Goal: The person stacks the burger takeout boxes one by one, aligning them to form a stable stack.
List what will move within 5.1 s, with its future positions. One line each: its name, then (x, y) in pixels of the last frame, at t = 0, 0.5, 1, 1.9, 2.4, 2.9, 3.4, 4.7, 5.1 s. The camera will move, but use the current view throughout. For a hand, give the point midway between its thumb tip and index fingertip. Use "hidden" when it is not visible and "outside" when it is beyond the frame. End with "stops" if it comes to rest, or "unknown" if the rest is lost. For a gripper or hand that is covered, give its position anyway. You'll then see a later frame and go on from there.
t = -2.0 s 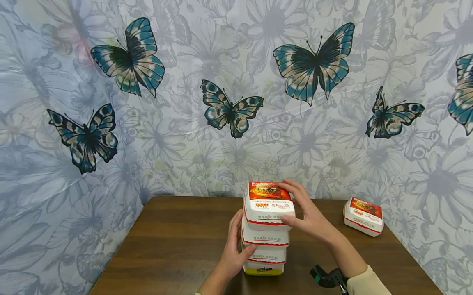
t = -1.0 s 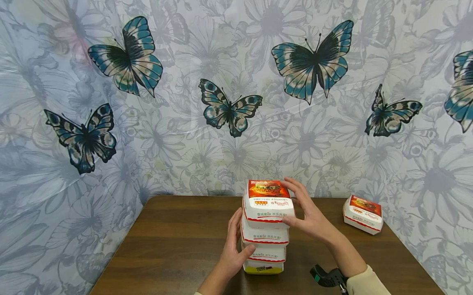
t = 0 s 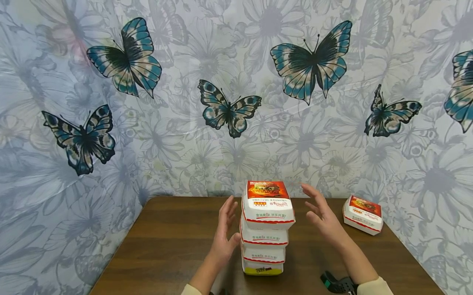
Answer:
white and red burger box: (363, 215) (363, 215) (365, 213) (361, 213) (354, 218) (335, 232) (325, 245) (327, 246) (331, 223)
left hand: (235, 214) (239, 203) (241, 202) (242, 201) (241, 203) (241, 202) (241, 203) (245, 203) (246, 203)
right hand: (304, 198) (339, 206) (374, 216) (375, 215) (368, 222) (349, 239) (339, 256) (341, 247) (347, 225)

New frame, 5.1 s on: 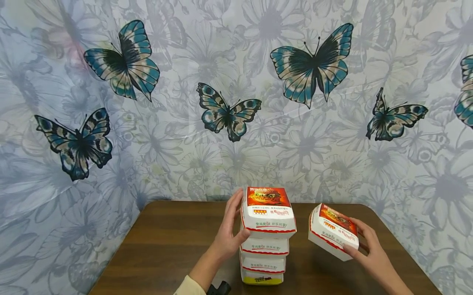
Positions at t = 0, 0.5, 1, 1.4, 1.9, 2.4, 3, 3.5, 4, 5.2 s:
white and red burger box: (333, 231) (319, 189) (290, 182) (275, 185) (272, 188) (269, 189) (270, 189) (270, 189) (271, 188) (268, 185)
left hand: (246, 210) (244, 209) (244, 210) (245, 210) (246, 210) (246, 209) (237, 175) (247, 172) stops
right hand: (349, 232) (334, 190) (305, 179) (291, 182) (285, 184) (282, 183) (283, 182) (284, 182) stops

